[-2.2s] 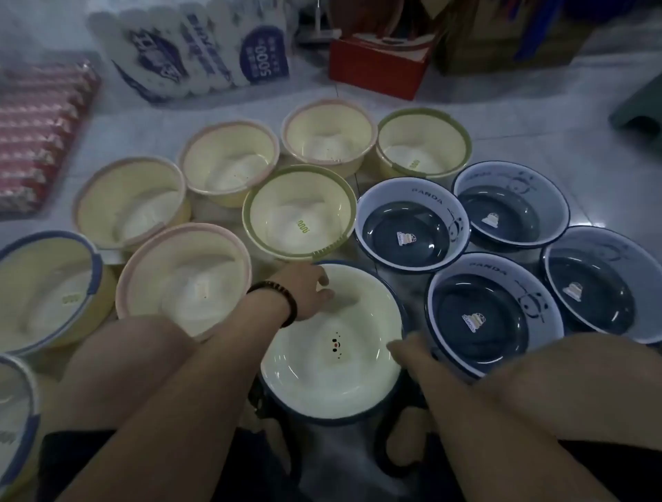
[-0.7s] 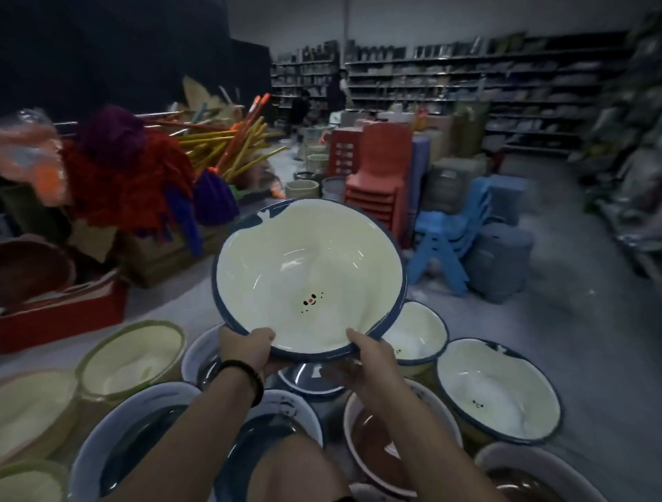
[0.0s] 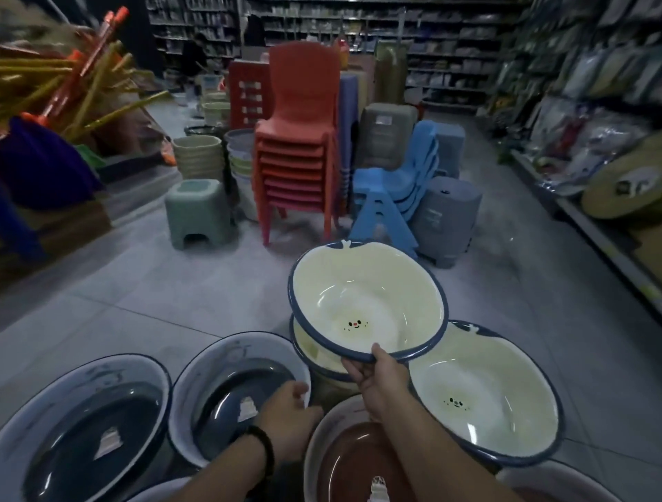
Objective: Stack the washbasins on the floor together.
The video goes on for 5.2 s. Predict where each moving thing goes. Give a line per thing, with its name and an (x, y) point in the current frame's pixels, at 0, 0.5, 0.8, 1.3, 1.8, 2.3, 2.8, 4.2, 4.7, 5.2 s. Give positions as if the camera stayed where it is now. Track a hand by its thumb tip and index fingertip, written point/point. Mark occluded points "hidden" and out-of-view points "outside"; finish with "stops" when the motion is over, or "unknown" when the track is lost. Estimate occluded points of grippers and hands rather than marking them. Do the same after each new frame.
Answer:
cream apple-shaped basin with navy rim: (367, 300) (326, 323) (330, 329) (371, 338) (371, 338) (371, 338) hidden hidden hidden hidden
cream apple-shaped basin with navy rim: (486, 393) (486, 393) (486, 393) (478, 388) (486, 370) (456, 293) (354, 308) (326, 388) (326, 388) hidden
left hand: (327, 412)/(312, 389) (321, 407)/(312, 392) (339, 407)/(333, 396) (421, 442)/(420, 450) (392, 447)/(395, 449) (394, 370)/(369, 366) (326, 350)/(316, 341) outside unknown
right hand: (365, 348)/(368, 351) (348, 358)/(357, 362) (359, 379)/(360, 390) (476, 447)/(475, 442) (513, 407)/(526, 411) (486, 349)/(492, 343) (366, 359)/(373, 361) outside unknown

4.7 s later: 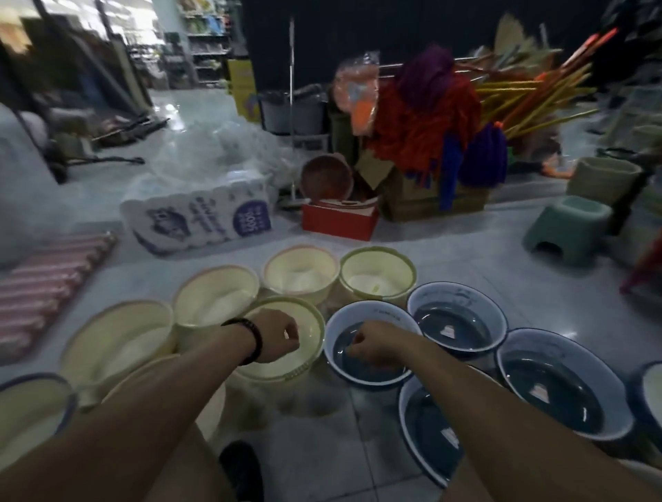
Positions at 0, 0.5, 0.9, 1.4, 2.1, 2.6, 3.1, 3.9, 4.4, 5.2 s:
cream basin with green rim: (284, 340) (284, 340) (273, 337) (275, 364) (275, 371) (275, 371) (275, 371) (277, 420) (288, 422) hidden
cream basin with green rim: (378, 274) (378, 274) (378, 274) (378, 274) (377, 272) (384, 280) (370, 241) (272, 362) (281, 382) (312, 428)
left hand: (299, 343)/(295, 344) (239, 356)/(235, 362) (248, 353)/(248, 361) (265, 347)/(259, 356) (295, 300)/(293, 299) (280, 304)/(277, 305) (250, 307)/(245, 312) (243, 395)/(230, 404) (254, 399)/(213, 398) (260, 458)/(241, 470)
right hand: (349, 351)/(358, 358) (292, 375)/(295, 377) (290, 358)/(301, 365) (300, 394)/(304, 390) (358, 291)/(364, 286) (362, 296)/(363, 295) (344, 256)/(344, 252) (298, 377)/(290, 375) (315, 388)/(309, 391) (324, 375)/(323, 376)

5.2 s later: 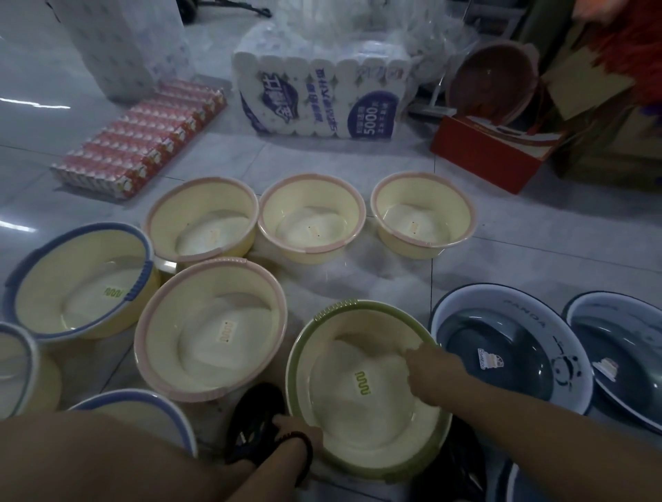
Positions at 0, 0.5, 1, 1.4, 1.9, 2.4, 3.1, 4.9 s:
cream basin with green rim: (367, 388) (352, 388) (354, 376) (354, 376) (354, 376) (354, 376) hidden hidden
cream basin with pink rim: (423, 213) (423, 213) (423, 213) (424, 208) (423, 225) (408, 257) (360, 376) (360, 361)
cream basin with pink rim: (311, 216) (311, 216) (311, 216) (311, 216) (311, 216) (311, 216) (311, 216) (325, 226)
left hand: (310, 427)/(286, 424) (302, 437)/(298, 423) (374, 266)/(363, 264) (365, 247)/(363, 250) (368, 253)/(362, 256) (327, 230)/(309, 238) (289, 344)/(278, 342) (334, 260)/(337, 255)
right hand: (420, 377)/(417, 375) (415, 407)/(430, 391) (435, 249)/(433, 257) (421, 233)/(420, 247) (448, 228)/(452, 233) (495, 271)/(494, 264) (451, 394)/(441, 384) (362, 294)/(358, 298)

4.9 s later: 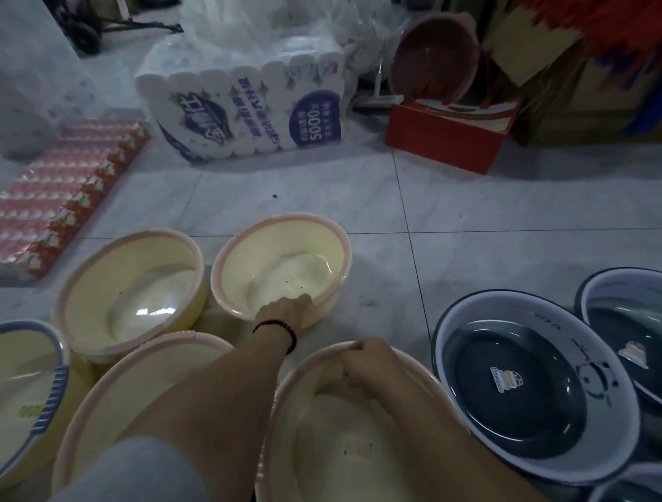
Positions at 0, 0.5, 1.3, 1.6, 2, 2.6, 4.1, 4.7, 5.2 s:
cream basin with pink rim: (281, 269) (334, 238) (367, 453) (365, 480) (365, 478) outside outside outside hidden
cream basin with pink rim: (140, 398) (140, 398) (140, 398) (140, 398) (140, 398) (155, 449) (308, 483) (390, 456) (381, 474)
left hand: (301, 313)/(304, 303) (388, 308)/(390, 282) (241, 422)/(244, 413) (254, 463)/(247, 449) (258, 467)/(259, 453) outside (233, 392)/(218, 331) (265, 441)/(261, 413) (263, 469)/(273, 432)
right hand: (344, 357)/(341, 361) (416, 245)/(412, 273) (483, 458)/(486, 445) (482, 487)/(476, 465) outside/(476, 461) outside (500, 473)/(509, 435) (532, 479)/(518, 460) (501, 488)/(495, 452)

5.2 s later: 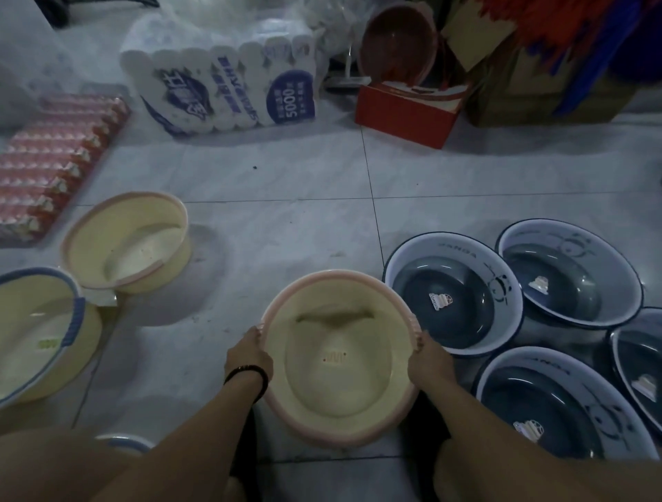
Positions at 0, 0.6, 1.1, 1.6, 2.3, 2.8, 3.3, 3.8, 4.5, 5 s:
cream basin with pink rim: (339, 356) (323, 344) (323, 344) (323, 344) (323, 344) (323, 344) (323, 344) (323, 344) (323, 344) hidden
cream basin with pink rim: (126, 242) (126, 242) (126, 242) (126, 242) (126, 242) (137, 248) (167, 214) (248, 268) (338, 348) (339, 352)
left hand: (253, 352)/(259, 333) (253, 328)/(238, 321) outside outside (117, 322)/(108, 307) (144, 295)/(151, 277) (175, 240)/(184, 233) (271, 245)/(287, 204) (263, 359)/(239, 356) (264, 357)/(253, 356)
right hand: (419, 355)/(419, 338) (366, 330)/(367, 326) outside outside (109, 303)/(122, 306) (172, 282)/(171, 281) (153, 219)/(175, 231) (312, 209)/(324, 246) (421, 330)/(421, 339) (423, 352)/(417, 340)

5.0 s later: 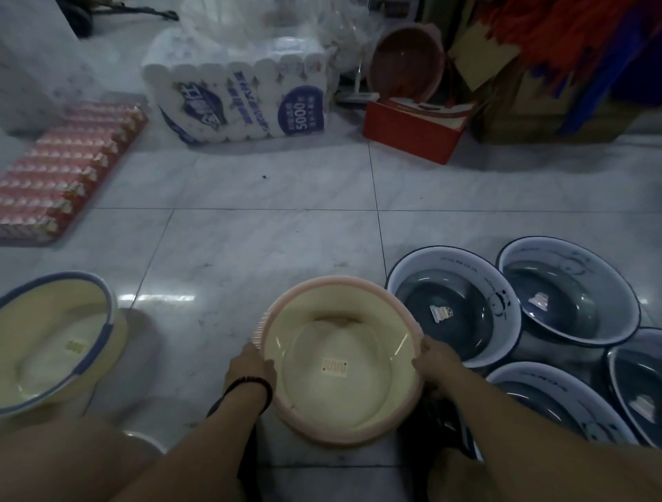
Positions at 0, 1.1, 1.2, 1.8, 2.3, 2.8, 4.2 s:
cream basin with pink rim: (339, 359) (295, 362) (295, 362) (295, 362) (295, 362) (295, 362) hidden
cream basin with blue rim: (54, 344) (54, 344) (41, 338) (82, 353) (150, 261) (280, 274) (291, 355)
left hand: (267, 361)/(256, 359) (51, 335)/(50, 332) (63, 363)/(46, 354) (106, 382)/(106, 373) (187, 306)/(180, 296) (221, 230)/(193, 200) (179, 299)/(170, 304)
right hand: (421, 362)/(416, 350) (245, 352)/(252, 339) (189, 371)/(194, 359) (182, 391)/(175, 396) (181, 255)/(208, 262) (372, 252)/(384, 244) (287, 316)/(295, 321)

